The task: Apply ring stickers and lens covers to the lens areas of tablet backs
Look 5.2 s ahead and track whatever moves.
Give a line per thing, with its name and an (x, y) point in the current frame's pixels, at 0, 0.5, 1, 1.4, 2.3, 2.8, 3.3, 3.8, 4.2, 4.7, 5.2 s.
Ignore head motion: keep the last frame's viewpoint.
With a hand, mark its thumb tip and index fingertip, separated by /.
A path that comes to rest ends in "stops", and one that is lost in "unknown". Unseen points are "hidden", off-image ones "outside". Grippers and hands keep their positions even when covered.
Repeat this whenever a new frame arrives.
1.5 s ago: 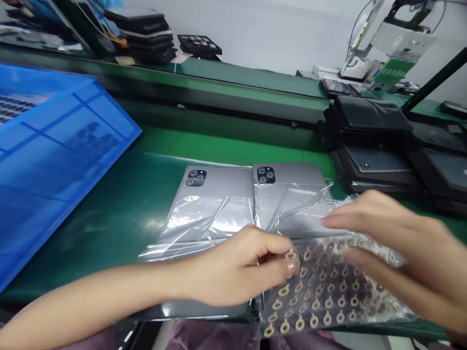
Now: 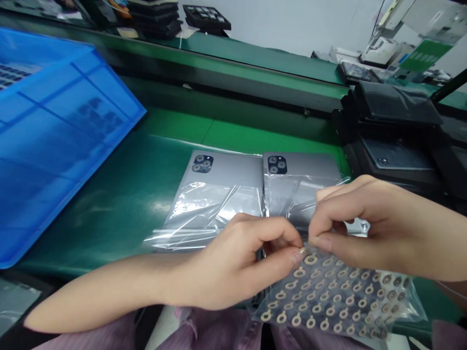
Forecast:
clear sheet of gold ring stickers: (339, 290) (337, 295) (338, 298) (314, 320) outside outside outside outside outside outside outside
left hand: (301, 254)/(297, 267) (303, 260)/(312, 260) (278, 264)/(301, 261) (269, 280)/(287, 279) outside outside outside outside outside outside outside
right hand: (318, 239)/(328, 259) (313, 243)/(325, 261) (307, 244)/(317, 267) (317, 275)/(300, 285) unknown

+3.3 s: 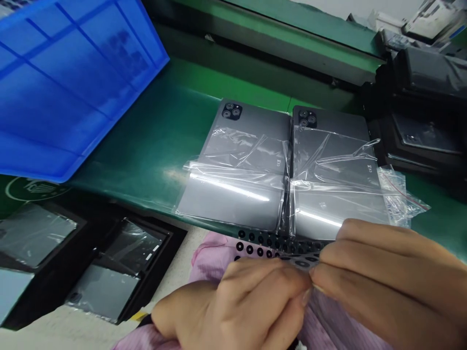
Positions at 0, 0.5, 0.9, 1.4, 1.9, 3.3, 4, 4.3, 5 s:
clear sheet of gold ring stickers: (296, 262) (294, 257) (291, 250) (291, 248) (289, 247) (288, 243) (285, 240) (283, 237) (293, 245)
left hand: (297, 290)/(313, 310) (287, 291)/(307, 284) (297, 280)/(307, 273) (284, 269)/(301, 274) (285, 278)/(299, 269) (287, 269)/(302, 261) (284, 264)/(300, 262) (286, 261)/(300, 262) (295, 269)/(306, 266)
right hand: (335, 281)/(319, 300) (326, 279)/(319, 298) (323, 264)/(312, 282) (316, 268)/(306, 270) (315, 264)/(305, 278) (329, 257)/(301, 257) (316, 257)/(307, 270) (311, 251)/(304, 266) (317, 243)/(315, 261)

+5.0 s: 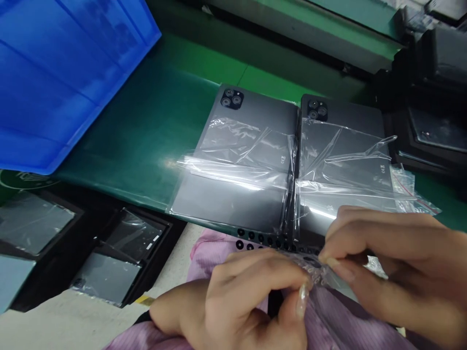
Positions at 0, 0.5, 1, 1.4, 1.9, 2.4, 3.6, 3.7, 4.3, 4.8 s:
clear sheet of gold ring stickers: (303, 262) (299, 301) hidden hidden outside (148, 148) (149, 150) (153, 151) (157, 152) (162, 152)
right hand: (331, 262)/(331, 286) (348, 287)/(339, 310) unknown

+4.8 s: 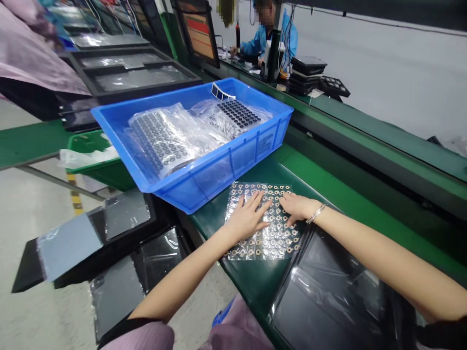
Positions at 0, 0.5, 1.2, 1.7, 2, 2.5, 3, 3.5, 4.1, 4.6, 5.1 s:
clear sheet of gold ring stickers: (260, 222) (258, 221) (258, 221) (259, 220) (260, 220) (258, 218) (259, 218) (261, 224) (260, 231) (254, 227) (264, 223)
left hand: (268, 221)/(270, 201) (255, 217)/(258, 198) (255, 210)/(257, 191) (263, 214)/(269, 213) (292, 208)/(289, 208) (291, 208)/(293, 210) (289, 201)/(290, 197) (266, 198)/(264, 184) (241, 208)/(232, 193) (246, 203)/(244, 188) (266, 202)/(265, 184)
right hand: (290, 226)/(280, 206) (293, 226)/(282, 206) (291, 214)/(277, 193) (301, 204)/(290, 202) (299, 208)/(293, 199) (301, 207)/(294, 199) (301, 205)/(294, 199) (298, 209)/(292, 199) (299, 210)/(290, 200) (277, 199)/(258, 189) (288, 196)/(272, 195)

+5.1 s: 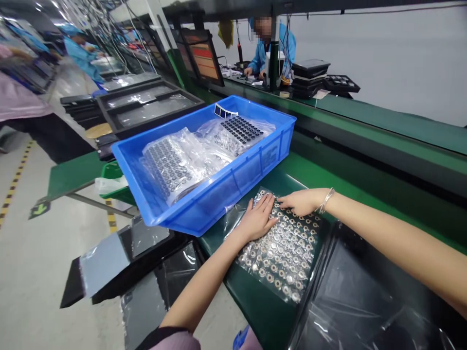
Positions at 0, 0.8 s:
left hand: (277, 219)/(275, 198) (251, 221)/(241, 206)

